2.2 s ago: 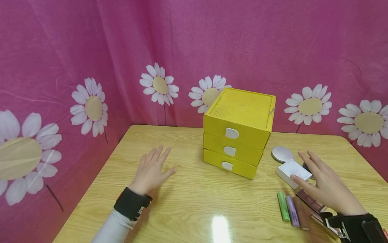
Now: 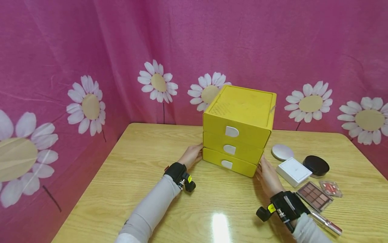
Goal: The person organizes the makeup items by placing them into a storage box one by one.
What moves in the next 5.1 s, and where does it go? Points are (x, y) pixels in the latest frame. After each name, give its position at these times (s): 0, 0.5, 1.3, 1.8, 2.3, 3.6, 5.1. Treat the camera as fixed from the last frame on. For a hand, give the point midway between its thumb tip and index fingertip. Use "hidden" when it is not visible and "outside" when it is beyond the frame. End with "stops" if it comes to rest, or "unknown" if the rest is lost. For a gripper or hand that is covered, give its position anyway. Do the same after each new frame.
yellow three-drawer storage box: (238, 130) (237, 130) (232, 128) (230, 127) (227, 126) stops
yellow drawer with white handle: (235, 131) (235, 131) (232, 129) (230, 129) (227, 127) stops
left hand: (207, 143) (207, 143) (204, 144) (201, 144) (199, 144) stops
right hand: (260, 152) (259, 152) (255, 147) (252, 145) (249, 142) (246, 140) (248, 123)

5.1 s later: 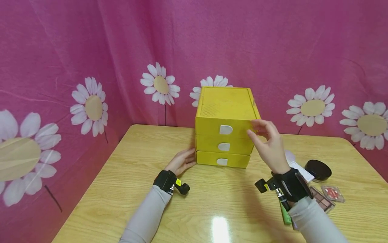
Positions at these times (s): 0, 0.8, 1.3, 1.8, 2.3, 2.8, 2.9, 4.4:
yellow drawer with white handle: (227, 128) (227, 128) (228, 128) (227, 129) (228, 132) (229, 136) (229, 137) (230, 145)
right hand: (250, 126) (225, 129) (224, 129) (224, 129) (225, 134) (226, 140) (226, 142) (226, 162)

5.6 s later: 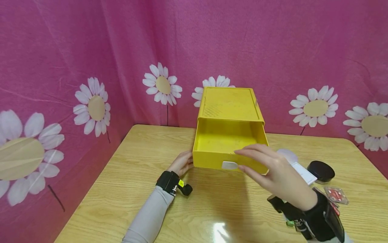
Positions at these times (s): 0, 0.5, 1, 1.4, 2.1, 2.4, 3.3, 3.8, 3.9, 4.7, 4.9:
white square makeup case: (304, 175) (304, 175) (304, 175) (304, 175) (295, 178) (294, 177) (292, 169) (294, 142) (291, 138) (243, 127) (235, 129)
right hand: (238, 158) (276, 132) (285, 150) (285, 165) (286, 172) (286, 172) (282, 164) (283, 139) (281, 135) (236, 128) (227, 132)

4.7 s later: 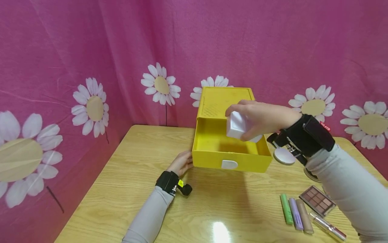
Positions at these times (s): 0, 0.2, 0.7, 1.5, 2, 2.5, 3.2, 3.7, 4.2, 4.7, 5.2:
white square makeup case: (243, 126) (234, 128) (224, 133) (215, 138) (213, 135) (212, 133) stops
right hand: (235, 128) (226, 131) (217, 137) (210, 140) (208, 137) (208, 133) (207, 132) (211, 135) (239, 126) (276, 114) (281, 130)

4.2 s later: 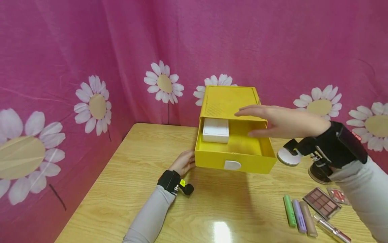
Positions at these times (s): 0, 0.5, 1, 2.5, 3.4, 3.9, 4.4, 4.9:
round silver compact: (289, 157) (289, 157) (289, 157) (287, 155) (290, 145) (289, 128) (278, 116) (257, 119)
right hand: (243, 126) (281, 114) (285, 131) (281, 154) (283, 143) (280, 128) (272, 116) (251, 121)

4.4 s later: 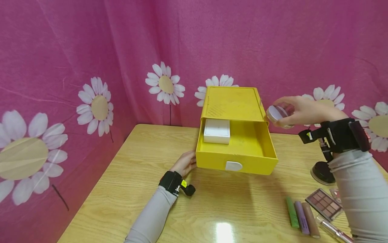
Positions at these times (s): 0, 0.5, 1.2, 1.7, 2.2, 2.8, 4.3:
round silver compact: (279, 116) (258, 120) (247, 132) (245, 137) (243, 137) stops
right hand: (273, 116) (252, 122) (242, 135) (245, 143) (241, 141) (240, 140) (253, 131)

